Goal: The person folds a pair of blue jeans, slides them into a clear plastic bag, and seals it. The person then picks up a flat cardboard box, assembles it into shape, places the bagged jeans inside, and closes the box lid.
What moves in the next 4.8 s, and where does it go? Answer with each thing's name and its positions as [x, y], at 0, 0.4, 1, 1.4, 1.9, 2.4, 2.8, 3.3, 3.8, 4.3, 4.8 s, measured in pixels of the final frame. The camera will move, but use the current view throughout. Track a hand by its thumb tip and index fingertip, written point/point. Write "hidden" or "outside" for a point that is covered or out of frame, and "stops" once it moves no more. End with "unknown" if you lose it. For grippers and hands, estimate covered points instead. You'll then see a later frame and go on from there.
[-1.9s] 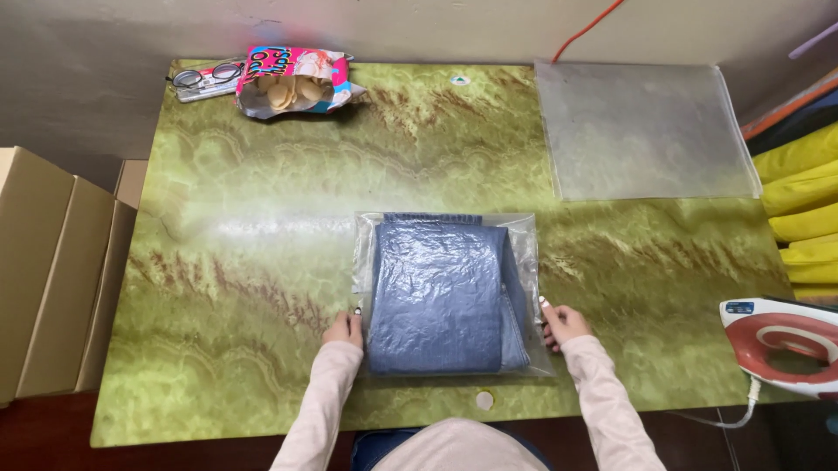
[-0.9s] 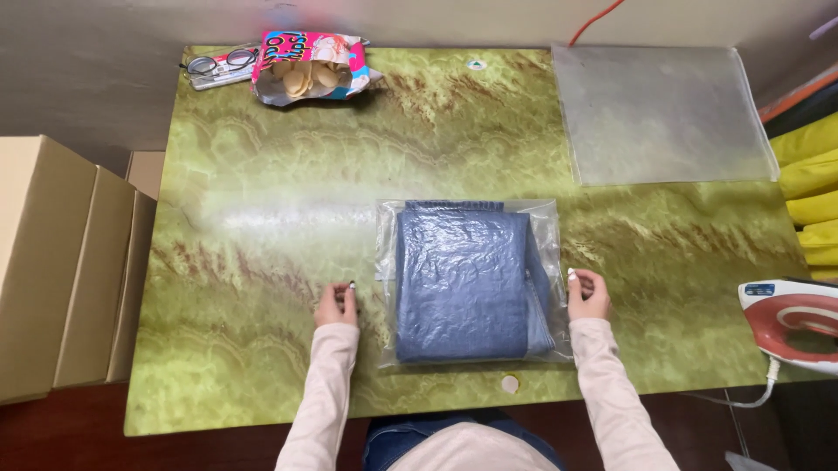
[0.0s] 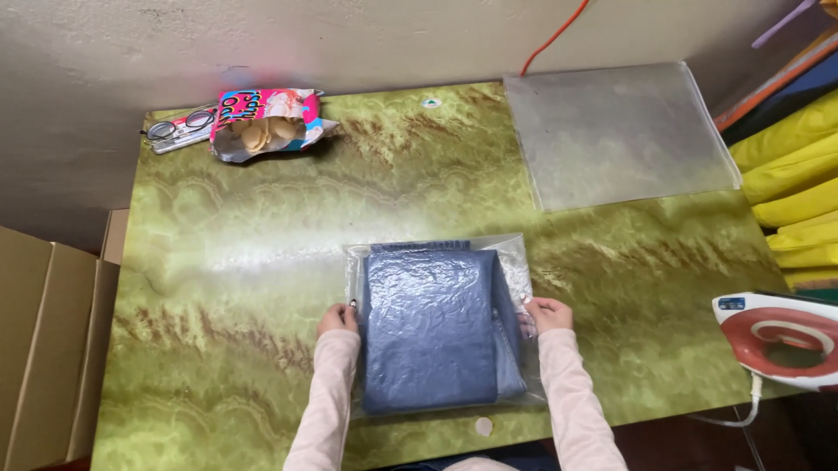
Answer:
blue jeans in clear plastic bag: [439, 326] [518, 318] [582, 303] [601, 310] [601, 310] hidden hidden hidden hidden hidden hidden
left hand: [351, 309]/[351, 313] [432, 299]/[430, 302] [475, 300]/[476, 292] [383, 376]/[384, 373] outside outside outside outside outside outside outside
right hand: [516, 304]/[522, 301] [598, 290]/[604, 287] [645, 266]/[643, 253] [584, 273]/[575, 268] [351, 425]/[348, 420] outside outside outside outside outside outside

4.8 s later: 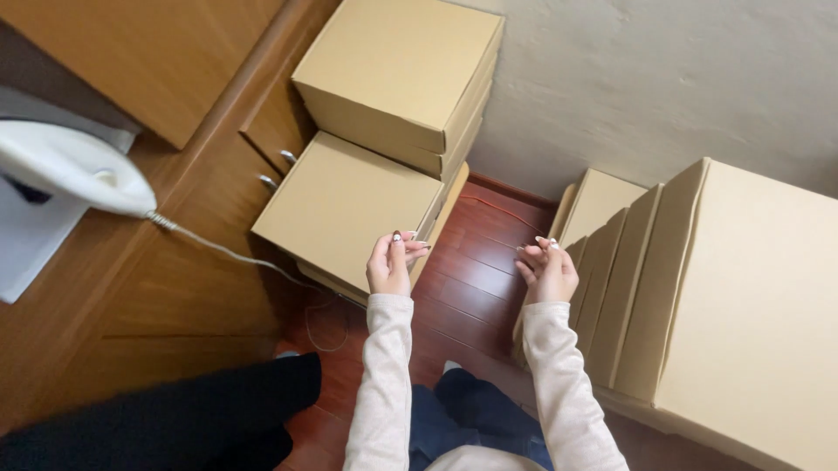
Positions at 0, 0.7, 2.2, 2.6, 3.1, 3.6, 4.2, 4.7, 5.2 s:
brown cardboard box with hinged lid: [608, 209] [608, 209] [608, 209] [639, 193] [648, 181] [587, 157] [581, 152] [664, 96] outside
left hand: [395, 239]/[409, 233] [478, 185]/[485, 178] [470, 167]/[477, 170] [469, 159]/[475, 160] [475, 157]/[483, 156] [516, 147]/[496, 146] [507, 117]/[493, 138] [505, 90]/[509, 97] [703, 142]/[698, 72]
right hand: [552, 244]/[542, 242] [554, 206]/[553, 205] [538, 197]/[541, 200] [554, 181]/[553, 191] [569, 159]/[569, 171] [559, 107]/[546, 147] [541, 121]/[556, 152] [670, 64]/[695, 82] outside

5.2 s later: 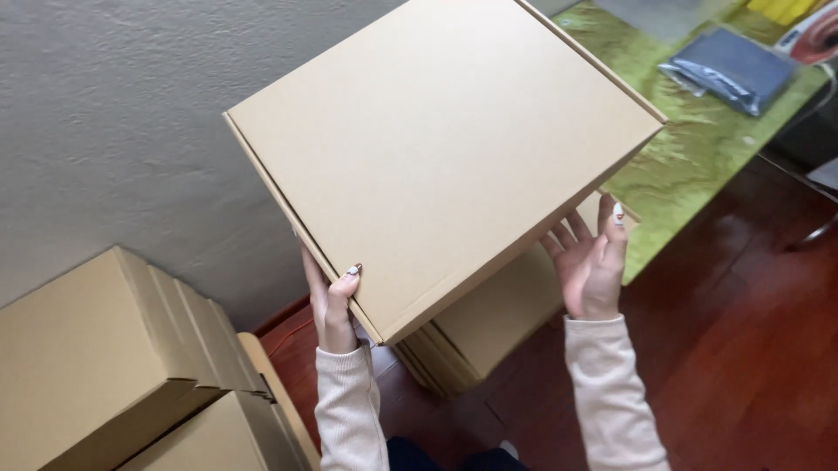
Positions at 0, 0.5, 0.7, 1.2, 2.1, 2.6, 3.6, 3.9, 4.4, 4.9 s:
brown cardboard box with hinged lid: [443, 164] [749, 240] [837, 263] outside [816, 83] [746, 94] [681, 38] [684, 28] [688, 28] [709, 34]
left hand: [354, 266]/[299, 223] [681, 274]/[636, 218] [737, 254]/[707, 216] [743, 172]/[747, 160] [797, 98]/[749, 89] [787, 119]/[730, 128] [693, 64]/[650, 69] [701, 48]/[667, 43] [707, 47]/[674, 45] [726, 55]/[679, 64]
right hand: [619, 216]/[608, 195] outside outside outside outside outside outside outside outside outside

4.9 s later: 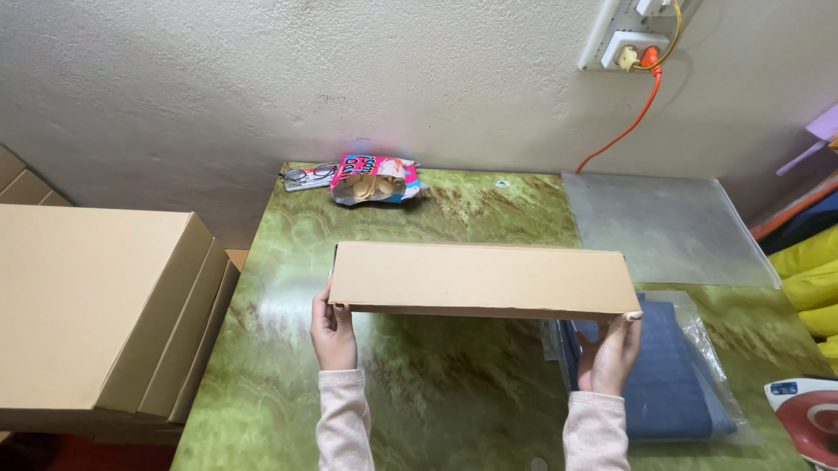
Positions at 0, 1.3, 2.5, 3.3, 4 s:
brown cardboard box with hinged lid: [481, 280] [451, 297] [449, 352] [458, 316] [455, 286]
left hand: [339, 304]/[332, 279] [343, 347]/[352, 358] [346, 327]/[275, 291] [368, 278]/[355, 261] [383, 245]/[366, 229]
right hand: [638, 315]/[623, 294] [572, 358]/[569, 358] [693, 352]/[713, 304] [547, 279]/[562, 279] [521, 235]/[542, 231]

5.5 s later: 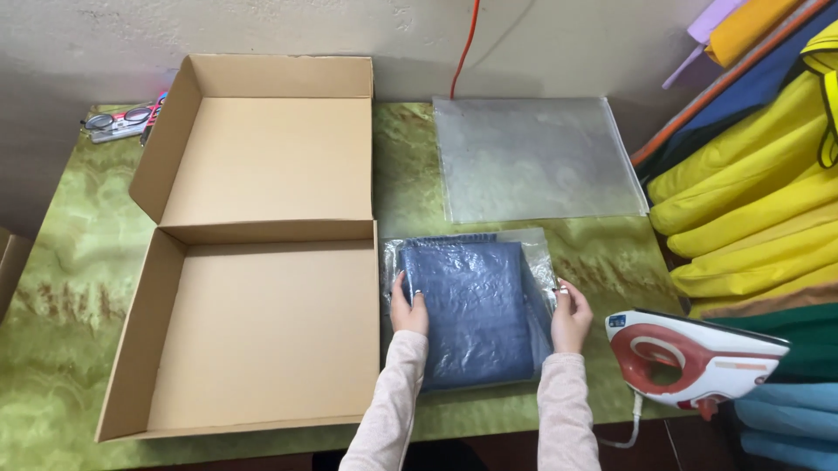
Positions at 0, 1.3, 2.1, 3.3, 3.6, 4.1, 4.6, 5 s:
blue jeans in clear plastic bag: [471, 311] [474, 313] [497, 303] [311, 315] [323, 311] [326, 335] stops
brown cardboard box with hinged lid: [262, 268] [262, 268] [262, 268] [262, 268] [262, 268] [262, 268] [266, 222] [266, 227]
left hand: [418, 293]/[402, 272] [418, 293]/[400, 276] [424, 283]/[421, 288] [181, 304]/[183, 308] [193, 302]/[197, 307] [167, 259]/[168, 263] [155, 199]/[149, 192] [146, 210]/[147, 210]
right hand: [562, 290]/[563, 279] [560, 284]/[565, 279] [591, 293]/[592, 287] [350, 305]/[356, 299] [373, 297]/[376, 293] [358, 232]/[368, 223] [351, 181]/[370, 168] [366, 195]/[374, 184]

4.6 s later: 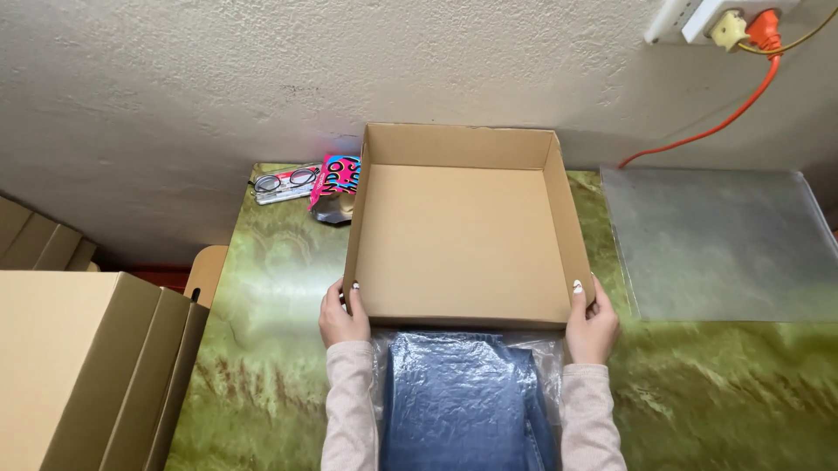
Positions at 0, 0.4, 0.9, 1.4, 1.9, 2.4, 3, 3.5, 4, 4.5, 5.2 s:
brown cardboard box with hinged lid: [465, 321] [465, 326] [467, 342] [465, 428] outside outside outside outside outside outside outside
left hand: [353, 290]/[345, 280] [343, 300]/[342, 299] [341, 348]/[339, 343] [318, 413]/[284, 374] outside outside outside outside outside outside outside/[279, 435]
right hand: [578, 289]/[595, 274] [595, 308]/[602, 294] [591, 356]/[602, 351] [679, 459]/[728, 443] outside outside outside outside outside outside outside

